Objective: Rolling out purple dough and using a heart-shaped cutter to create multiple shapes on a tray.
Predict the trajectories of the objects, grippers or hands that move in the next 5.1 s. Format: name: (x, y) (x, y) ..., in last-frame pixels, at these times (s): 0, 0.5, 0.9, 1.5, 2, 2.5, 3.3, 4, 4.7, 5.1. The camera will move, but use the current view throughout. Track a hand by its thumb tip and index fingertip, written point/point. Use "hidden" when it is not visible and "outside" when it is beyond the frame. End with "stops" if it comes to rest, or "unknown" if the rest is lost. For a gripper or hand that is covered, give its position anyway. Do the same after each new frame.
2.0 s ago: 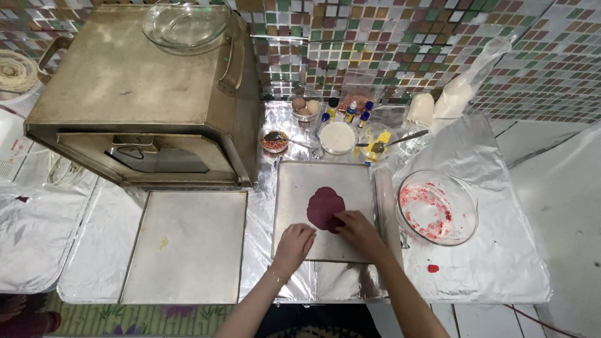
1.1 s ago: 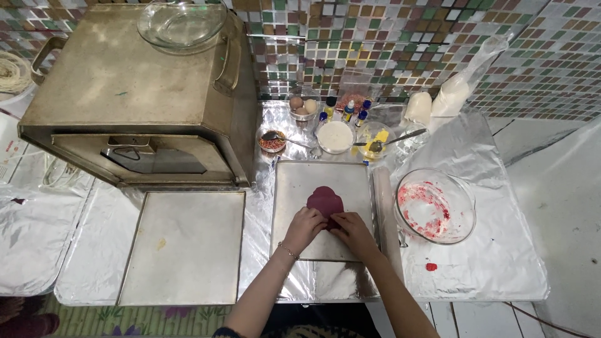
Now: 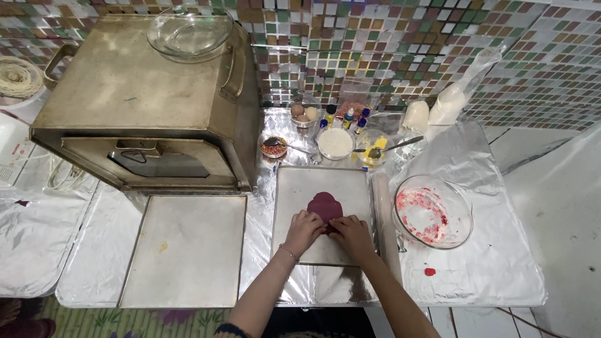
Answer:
left hand: (324, 228)/(321, 230) (323, 229)/(321, 228) (323, 229)/(322, 229) (323, 229)/(321, 229) (323, 229)/(320, 229) (324, 229)/(321, 229) (325, 229)/(322, 229) (323, 233)/(324, 224) (322, 241)/(321, 225) (322, 241)/(322, 225)

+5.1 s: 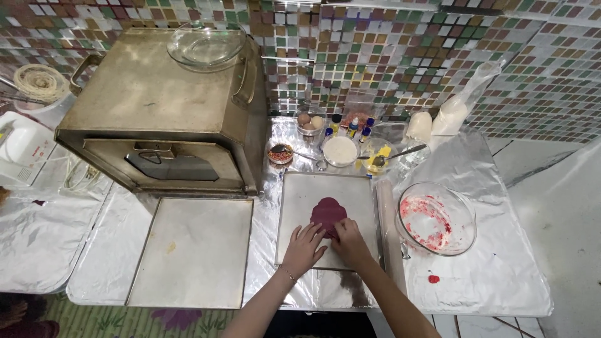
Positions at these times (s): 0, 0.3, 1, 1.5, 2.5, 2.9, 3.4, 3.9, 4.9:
small metal cookie cutter: (335, 230) (355, 233) (402, 259) (413, 276) stops
left hand: (327, 246)/(326, 231) (326, 245)/(325, 230) (326, 244)/(325, 230) (325, 245)/(325, 230) (326, 243)/(325, 231) (335, 244)/(332, 234) (333, 229)/(331, 226) (329, 238)/(332, 231) (326, 240)/(327, 237)
right hand: (333, 238)/(333, 227) (354, 242)/(357, 227) (392, 258)/(393, 249) (342, 227)/(347, 226) (338, 230)/(344, 231) (337, 227)/(342, 227) (342, 229)/(339, 229) (336, 228)/(337, 229) (334, 229)/(339, 230)

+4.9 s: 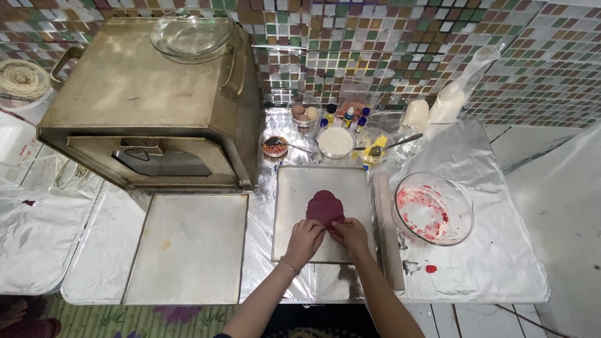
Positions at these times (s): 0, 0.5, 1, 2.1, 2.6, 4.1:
small purple dough cut-out: (329, 224) (329, 224) (329, 223) (329, 221) (328, 217) (278, 211)
left hand: (323, 232)/(325, 229) (328, 219)/(326, 217) (333, 225)/(330, 219) (330, 224)/(330, 219) (330, 222)/(329, 215) (286, 216)/(283, 208)
right hand: (331, 221)/(337, 222) (332, 222)/(336, 221) (334, 222)/(336, 221) (335, 226)/(339, 224) (330, 225)/(337, 221) (355, 229)/(364, 218)

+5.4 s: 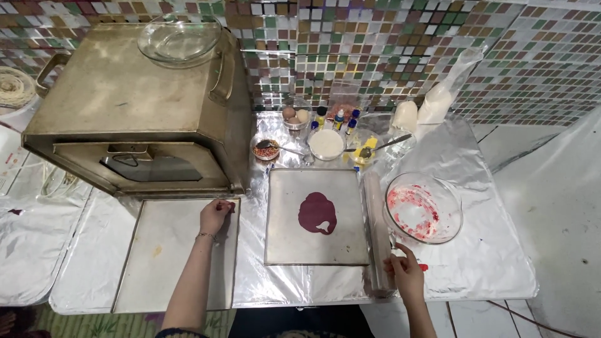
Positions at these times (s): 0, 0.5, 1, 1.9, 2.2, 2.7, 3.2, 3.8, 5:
small metal cookie cutter: (405, 266) (405, 266) (405, 266) (366, 239) (338, 223) (337, 229) (311, 221) stops
left hand: (229, 205)/(230, 205) (232, 204)/(234, 204) (232, 202)/(229, 207) (223, 217)/(223, 213) (251, 223)/(252, 219) (308, 236)/(308, 227) (304, 235)/(305, 224) (303, 235)/(305, 224) (304, 225)/(307, 220)
right hand: (394, 256)/(394, 245) (393, 254)/(395, 243) (421, 259)/(420, 251) (363, 246)/(362, 234) (344, 231)/(339, 223) (340, 235)/(337, 223) (311, 228)/(310, 212) stops

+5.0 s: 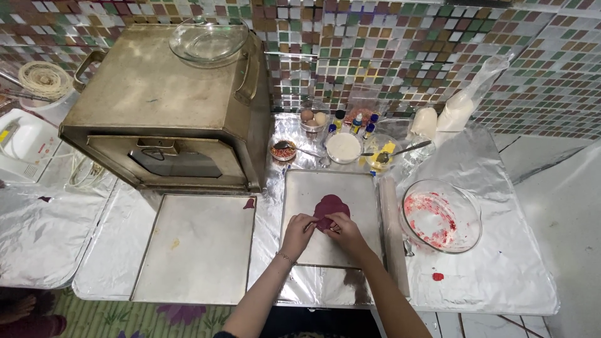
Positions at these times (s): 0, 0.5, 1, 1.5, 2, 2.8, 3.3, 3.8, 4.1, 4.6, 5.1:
left hand: (315, 225)/(319, 221) (317, 224)/(320, 218) (316, 224)/(317, 221) (317, 225)/(318, 221) (318, 226)/(317, 224) (318, 226)/(317, 224) (324, 233)/(318, 223) stops

